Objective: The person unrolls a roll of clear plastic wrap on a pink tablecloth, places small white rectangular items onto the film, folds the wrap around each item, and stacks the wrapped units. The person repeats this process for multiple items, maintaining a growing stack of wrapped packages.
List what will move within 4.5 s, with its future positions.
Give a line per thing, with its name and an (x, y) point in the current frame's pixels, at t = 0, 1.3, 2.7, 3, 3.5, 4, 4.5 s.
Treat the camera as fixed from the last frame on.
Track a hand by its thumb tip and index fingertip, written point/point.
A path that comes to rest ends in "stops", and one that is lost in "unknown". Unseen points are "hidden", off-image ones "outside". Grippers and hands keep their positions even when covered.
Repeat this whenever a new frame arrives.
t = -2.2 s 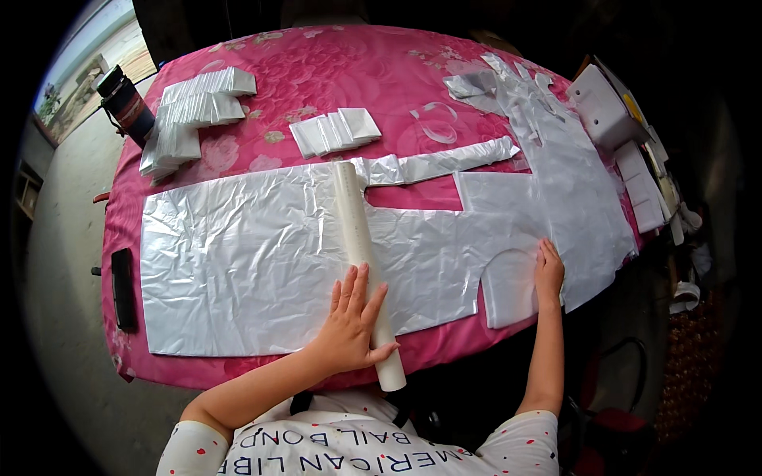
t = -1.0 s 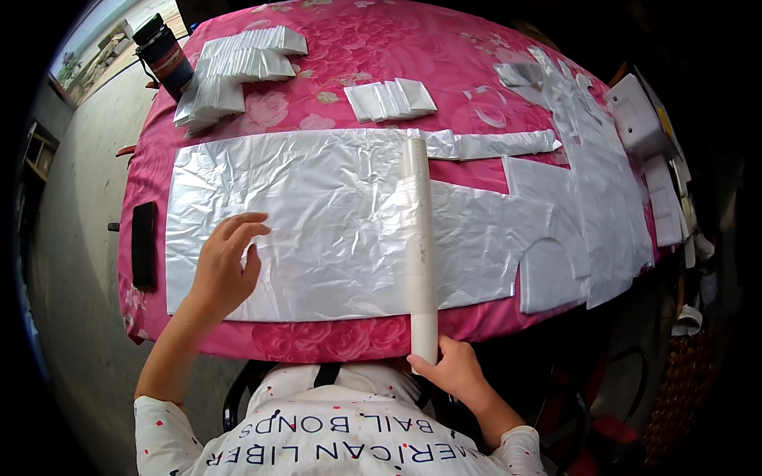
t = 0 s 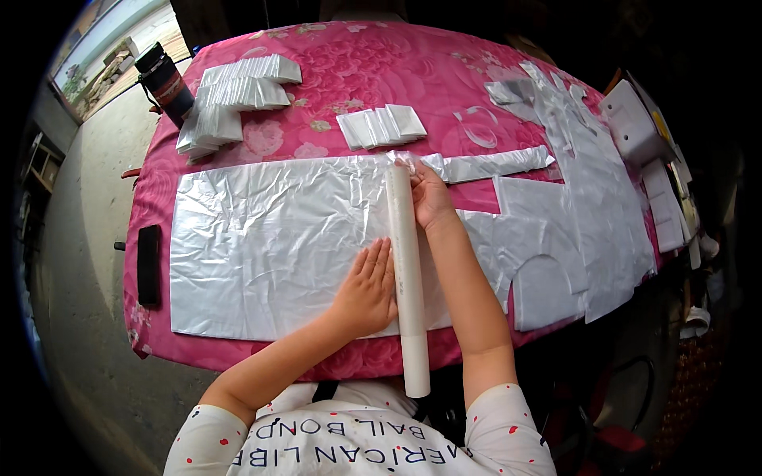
white plastic tube: (407, 276) (407, 276) (242, 280) (199, 276) (208, 247) (272, 250) (280, 332)
translucent plastic bag: (339, 248) (310, 264) (244, 263) (212, 255) (222, 217) (281, 214) (303, 290)
left hand: (394, 295)/(391, 251) (375, 248)/(371, 215) (217, 354)/(205, 330) (236, 370)/(190, 338) (204, 369)/(254, 341) (254, 346)/(284, 321) (255, 381)/(284, 390)
right hand: (422, 159)/(409, 161) (327, 298)/(316, 261) (249, 289)/(230, 259) (177, 261)/(170, 231) (198, 204)/(189, 205) (242, 255)/(254, 234) (346, 196)/(356, 183)

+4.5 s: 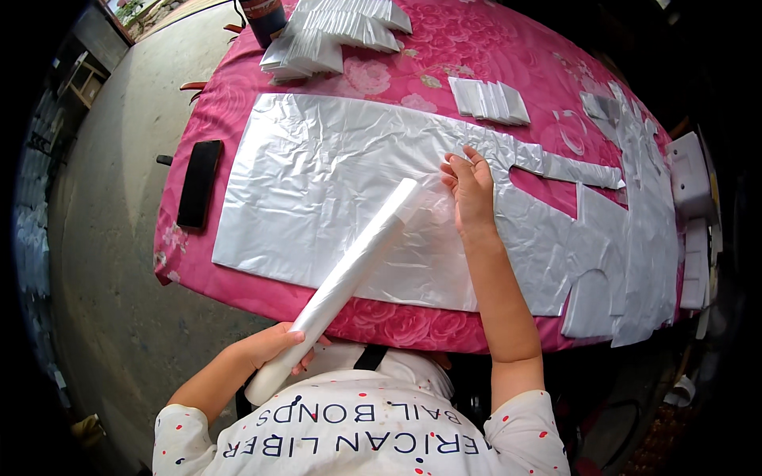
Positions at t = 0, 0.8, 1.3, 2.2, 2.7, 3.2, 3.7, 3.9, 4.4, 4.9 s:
white plastic tube: (341, 283) (332, 308) (344, 324) (420, 234) (445, 251) (426, 146) stops
translucent plastic bag: (371, 244) (391, 234) (423, 226) (420, 211) (407, 224) (404, 226) (401, 252) (401, 252) (406, 213) (407, 210)
left hand: (304, 334)/(325, 346) (299, 364)/(314, 358) (307, 351)/(309, 318) (391, 351)/(409, 300) (396, 351)/(411, 300) (391, 349)/(412, 314) (374, 348)/(388, 326) (379, 347)/(395, 267) (394, 281)/(391, 224) (394, 266)/(403, 225)
right hand: (449, 158)/(455, 148) (448, 175)/(448, 181) (482, 152)/(481, 157) (427, 255)/(426, 218) (472, 268)/(468, 234) (438, 161)/(428, 132) (421, 292)/(399, 269) (415, 285)/(401, 265) (415, 231)/(420, 245) (422, 247)/(411, 217)

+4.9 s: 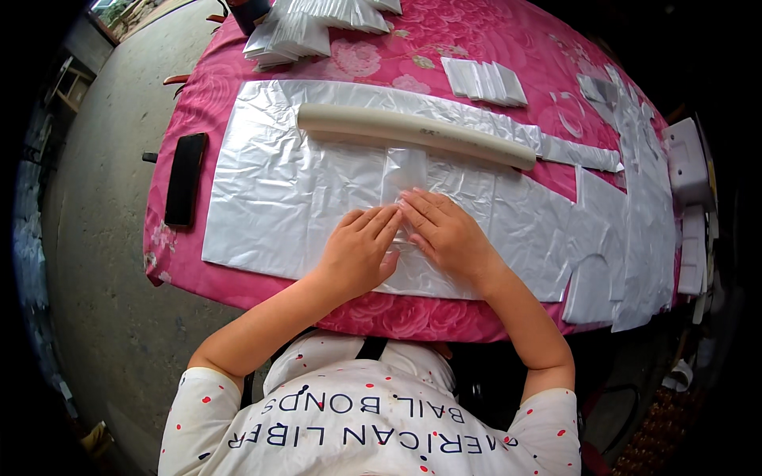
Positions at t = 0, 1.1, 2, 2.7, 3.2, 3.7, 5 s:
white plastic tube: (419, 131) (419, 131) (419, 131) (419, 131) (419, 131) (419, 131) (487, 236)
translucent plastic bag: (404, 196) (397, 220) (410, 219) (297, 307) (351, 276) (509, 88) (531, 93)
left hand: (392, 255)/(399, 212) (381, 238)/(364, 194) (428, 268)/(402, 194) (296, 333)/(307, 329) (319, 320)/(319, 292) (333, 319)/(331, 286) (486, 302)/(502, 256)
right hand: (420, 234)/(408, 203) (413, 227)/(417, 241) (418, 234)/(426, 228) (283, 319)/(281, 270) (366, 266)/(373, 259) (518, 93)/(528, 90) (606, 260)/(609, 255)

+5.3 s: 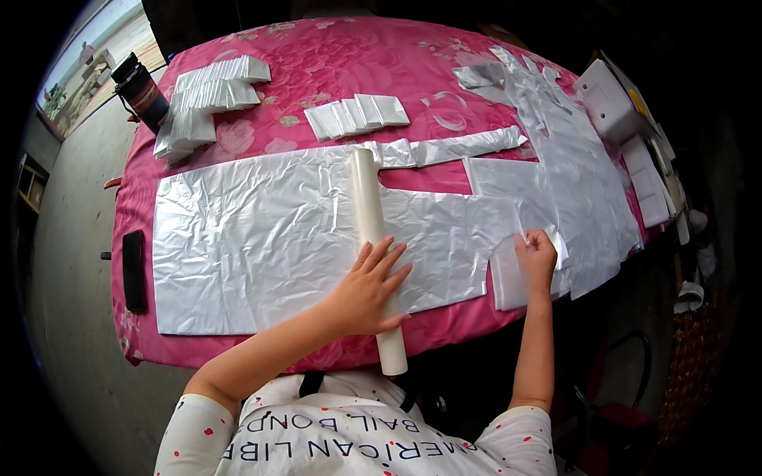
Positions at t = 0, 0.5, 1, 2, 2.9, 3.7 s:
translucent plastic bag: (522, 226) (323, 260) (302, 263) (314, 242) (295, 229) (308, 235)
left hand: (405, 315)/(411, 266) (261, 275)/(266, 273) (293, 264)/(296, 232) (366, 276)/(359, 235) (374, 274)/(368, 235) (343, 225)/(342, 190)
right hand: (516, 240)/(523, 243) (379, 352)/(394, 327) (389, 361)/(406, 350) (399, 141)/(386, 147) (196, 250)/(196, 227) (418, 142)/(416, 121)

